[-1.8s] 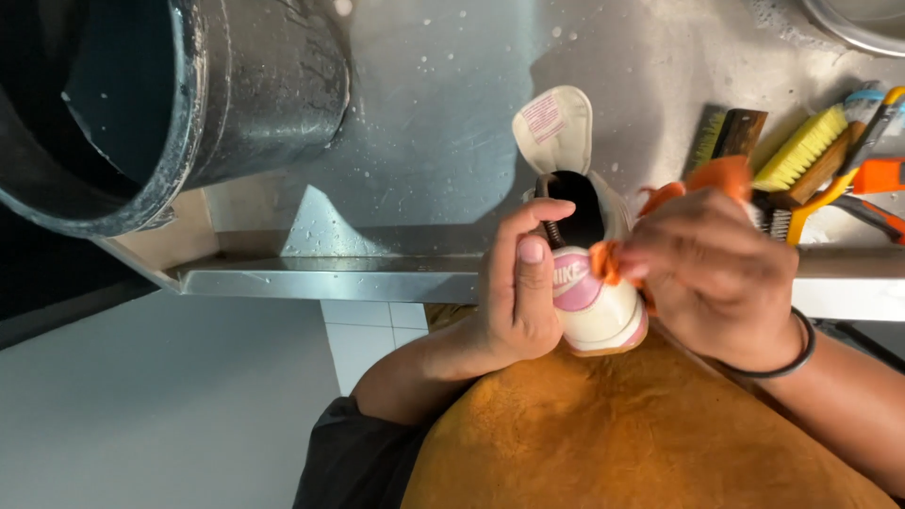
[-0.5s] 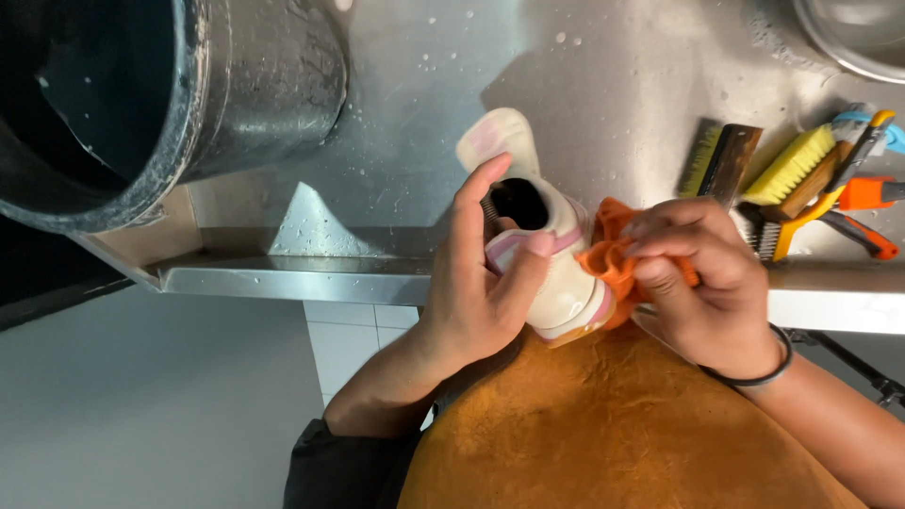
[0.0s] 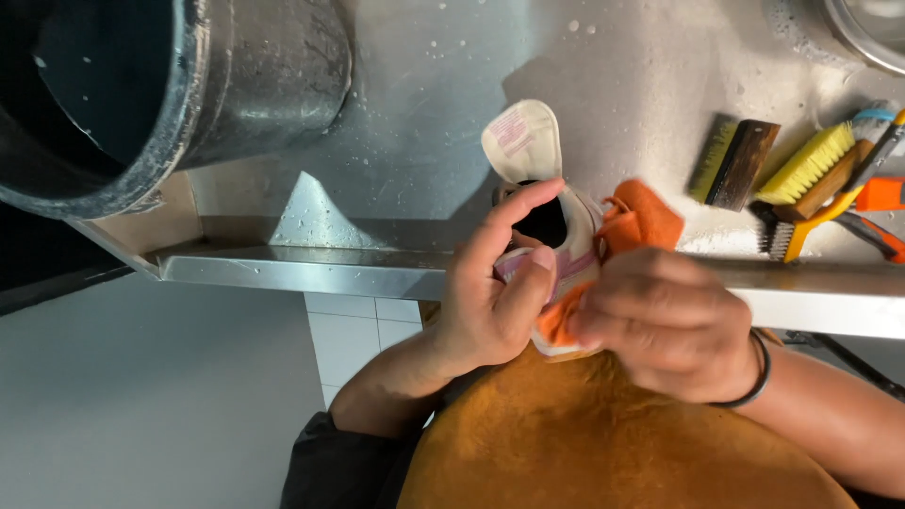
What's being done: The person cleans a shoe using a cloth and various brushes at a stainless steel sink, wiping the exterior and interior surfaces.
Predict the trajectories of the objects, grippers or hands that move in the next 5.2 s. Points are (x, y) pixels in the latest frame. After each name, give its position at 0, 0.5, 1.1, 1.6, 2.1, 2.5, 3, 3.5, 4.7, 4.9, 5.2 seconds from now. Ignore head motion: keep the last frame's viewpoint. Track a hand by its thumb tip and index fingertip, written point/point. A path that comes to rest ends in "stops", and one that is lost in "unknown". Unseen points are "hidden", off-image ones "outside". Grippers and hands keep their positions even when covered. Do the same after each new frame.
white and pink sneaker: (559, 247) (571, 236) (569, 233) (574, 241) (556, 219) (567, 230) (557, 243) stops
orange cloth: (625, 238) (639, 205) (629, 198) (645, 162) (645, 194) (641, 197) (634, 235) (652, 204) (635, 231) (632, 231) (635, 237)
left hand: (543, 248)/(561, 184) (545, 221)/(576, 167) (550, 227)/(574, 175) (546, 222)/(580, 167) (522, 216)/(542, 168) (527, 233)/(546, 190) (539, 309)/(502, 209) (544, 307)/(527, 235) (543, 303)/(533, 241) stops
right hand: (617, 302)/(601, 303) (629, 272)/(605, 274) (616, 235)/(600, 248) (611, 224)/(595, 239) (598, 266)/(575, 271) (614, 238)/(592, 254) (635, 260)/(620, 256) (611, 293)/(584, 304) (601, 344)/(573, 332) (612, 338)/(579, 316) (614, 352)/(582, 337)

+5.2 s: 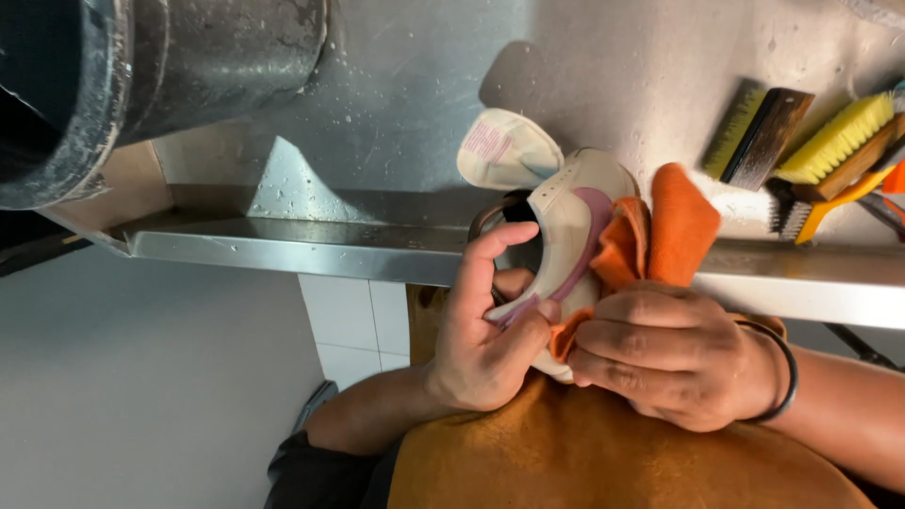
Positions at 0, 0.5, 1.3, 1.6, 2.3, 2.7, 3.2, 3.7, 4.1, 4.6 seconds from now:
white and pink sneaker: (566, 247) (570, 254) (570, 249) (567, 248) (564, 257) (569, 260) (586, 260) (576, 181) (547, 118) (511, 133)
orange cloth: (653, 240) (655, 240) (648, 239) (655, 245) (651, 257) (639, 249) (643, 243) (673, 123) (625, 212) (616, 153)
left hand: (547, 306)/(537, 236) (552, 302)/(537, 235) (548, 302)/(537, 233) (540, 297)/(527, 236) (523, 273)/(510, 215) (523, 259)/(528, 188) (541, 257)/(548, 175) (565, 158)/(555, 99) (477, 138)/(468, 98) (445, 167)/(437, 133)
right hand: (625, 370)/(588, 347) (635, 354)/(596, 328) (622, 347)/(587, 328) (617, 351)/(586, 337) (670, 198)/(660, 203) (636, 201)/(626, 197) (643, 208)/(633, 209) (657, 185)/(654, 111) (685, 177)/(678, 120) (642, 161)/(633, 131)

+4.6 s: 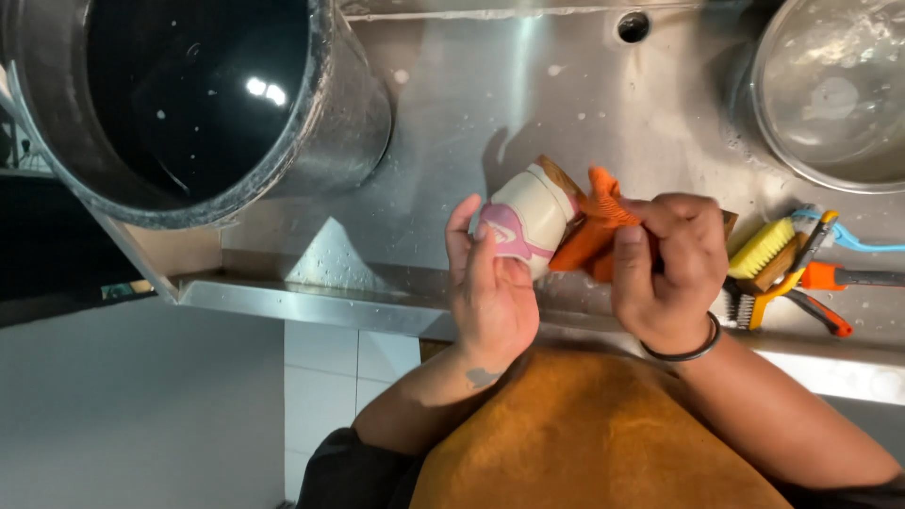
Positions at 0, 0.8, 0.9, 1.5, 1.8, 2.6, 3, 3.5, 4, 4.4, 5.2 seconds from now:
white and pink sneaker: (526, 219) (510, 222) (517, 227) (519, 183) (531, 174) (567, 212) (557, 197) (585, 223) (547, 226) (558, 224) (586, 240)
orange cloth: (600, 226) (554, 241) (563, 266) (565, 201) (584, 263) (655, 270) (595, 237) (670, 266) (692, 377) (682, 357) (723, 392)
left hand: (478, 238)/(473, 217) (474, 233)/(466, 213) (478, 232)/(471, 211) (494, 192)/(483, 170) (505, 160)/(468, 130) (539, 157)/(516, 139) (540, 179)/(530, 162) (557, 239)/(558, 180) (542, 213)/(518, 209) (564, 219)/(545, 219) (582, 253)/(569, 225)
right hand: (616, 231)/(609, 214) (545, 247)/(550, 239) (561, 238)/(560, 232) (587, 194)/(578, 183) (580, 232)/(577, 221) (654, 219)/(643, 213) (598, 258)/(585, 246) (703, 263)/(684, 215) (701, 372)/(713, 395) (757, 457)/(731, 401) (768, 334)/(765, 327)

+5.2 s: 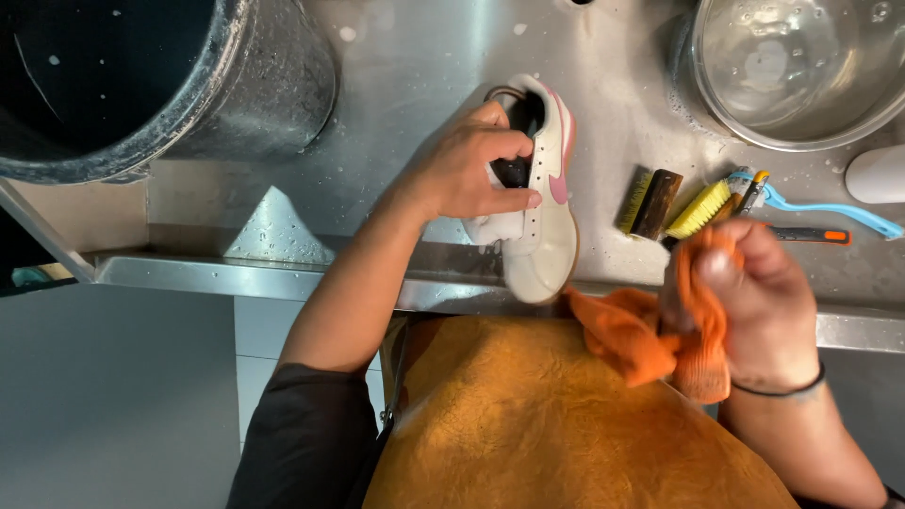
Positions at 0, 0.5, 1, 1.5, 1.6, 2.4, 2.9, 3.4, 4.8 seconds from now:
white and pink sneaker: (537, 191) (521, 255) (524, 249) (522, 250) (524, 255) (523, 250) (523, 251) (535, 255) (540, 267)
orange cloth: (665, 325) (573, 232) (579, 174) (587, 140) (588, 156) (592, 146) (587, 147) (597, 162) (587, 207)
left hand: (533, 204)/(521, 177) (515, 252)/(518, 221) (525, 236)/(517, 217) (525, 240)/(526, 217) (529, 245)/(527, 216) (537, 241)/(523, 220) (536, 237)/(525, 220) (547, 223)/(533, 216) (541, 214)/(549, 215)
right hand: (707, 265)/(704, 260) (554, 219)/(563, 210) (545, 202)/(534, 205) (563, 188)/(542, 197) (557, 192)/(534, 202) (552, 187)/(532, 200) (569, 181)/(547, 194) (562, 189)/(543, 200) (581, 260)/(569, 271)

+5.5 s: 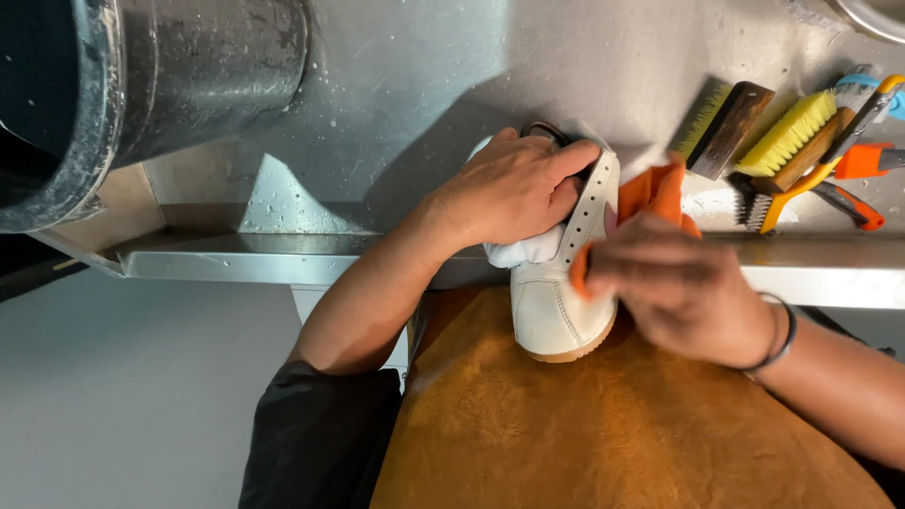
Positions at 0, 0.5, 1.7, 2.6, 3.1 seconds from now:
white and pink sneaker: (566, 254) (567, 248) (548, 226) (599, 190) (549, 118)
orange cloth: (645, 209) (653, 202) (648, 161) (707, 219) (643, 227)
left hand: (562, 181)/(585, 165) (568, 181)/(596, 158) (546, 162)/(575, 131) (552, 163)/(589, 134) (538, 112)/(549, 82)
right hand: (609, 288)/(585, 295) (604, 285)/(582, 294) (600, 230)/(595, 236) (643, 289)/(604, 280) (658, 159)/(646, 169)

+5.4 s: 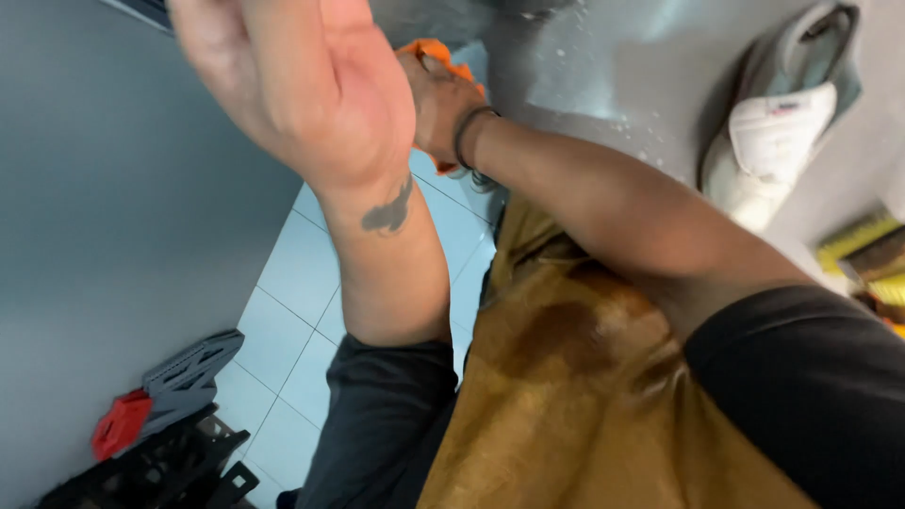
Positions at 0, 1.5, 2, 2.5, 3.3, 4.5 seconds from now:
orange cloth: (438, 71) outside outside (892, 316) outside outside
right hand: (437, 144)/(417, 92) outside outside outside outside outside

